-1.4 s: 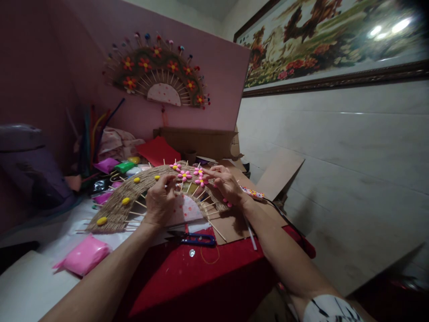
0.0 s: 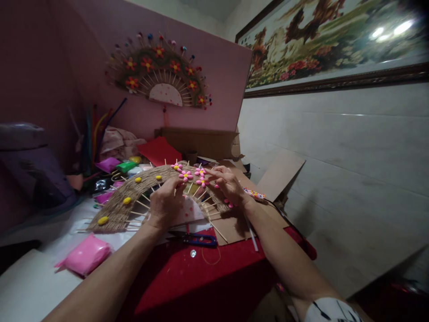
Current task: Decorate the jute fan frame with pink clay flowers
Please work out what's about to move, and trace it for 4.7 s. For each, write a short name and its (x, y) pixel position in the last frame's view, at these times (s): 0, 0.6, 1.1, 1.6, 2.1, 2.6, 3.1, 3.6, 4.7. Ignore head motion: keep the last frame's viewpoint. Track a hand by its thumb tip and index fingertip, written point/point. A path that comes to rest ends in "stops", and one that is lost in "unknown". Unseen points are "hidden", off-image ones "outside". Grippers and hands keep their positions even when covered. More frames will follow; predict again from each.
right hand: (220, 180)/(204, 169) (217, 181)/(204, 168) (219, 179)/(204, 168) (221, 175)/(206, 167) (220, 175)/(206, 167) (220, 175)/(206, 167) (236, 163)/(219, 163) (231, 165)/(216, 167) (223, 174)/(207, 168)

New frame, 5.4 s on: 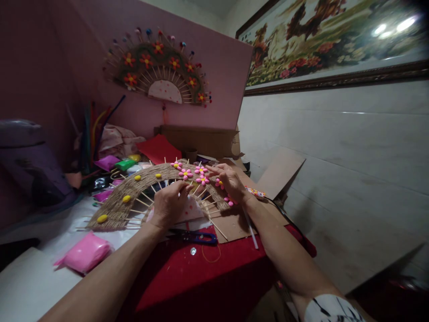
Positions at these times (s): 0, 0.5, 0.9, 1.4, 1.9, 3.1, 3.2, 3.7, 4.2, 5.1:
left hand: (190, 186)/(189, 188) (189, 186)/(188, 188) (189, 186)/(188, 188) (189, 186)/(188, 188) (189, 186)/(188, 188) (189, 186)/(188, 189) (189, 187)/(188, 189) (183, 182)/(186, 180) (173, 173)/(171, 177) (171, 173)/(171, 180)
right hand: (222, 174)/(206, 166) (222, 173)/(207, 165) (233, 162)/(218, 162) (233, 160)/(219, 165) (232, 160)/(219, 165) (231, 161)/(218, 164) (231, 161)/(218, 164) (230, 161)/(217, 165) stops

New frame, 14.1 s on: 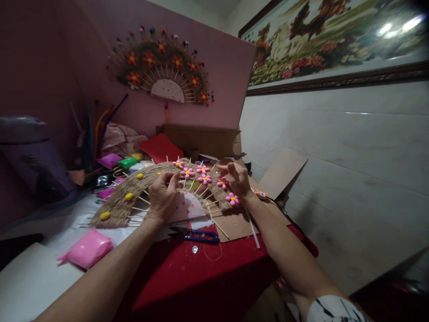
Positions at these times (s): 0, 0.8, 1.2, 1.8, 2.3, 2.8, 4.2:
left hand: (179, 174)/(178, 180) (179, 174)/(179, 180) (179, 174)/(179, 179) (179, 174)/(178, 180) (178, 173)/(178, 179) (166, 167)/(167, 177) (171, 170)/(172, 177)
right hand: (229, 163)/(217, 169) (229, 163)/(216, 168) (228, 163)/(217, 169) (229, 162)/(218, 167) (227, 158)/(222, 165) (230, 174)/(234, 178) (219, 175)/(213, 176)

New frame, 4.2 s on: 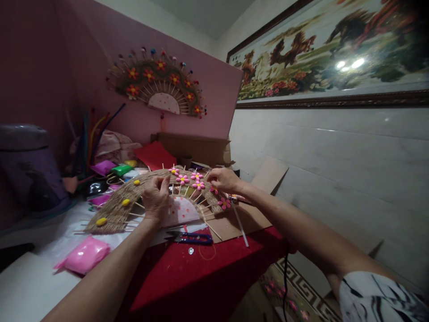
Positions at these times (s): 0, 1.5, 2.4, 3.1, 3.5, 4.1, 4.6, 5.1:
right hand: (213, 182)/(207, 183) (212, 181)/(198, 182) (215, 184)/(199, 181) (214, 181)/(203, 182) (214, 185)/(207, 188) (211, 173)/(217, 173) (226, 157)/(226, 163) (224, 168)/(224, 174)

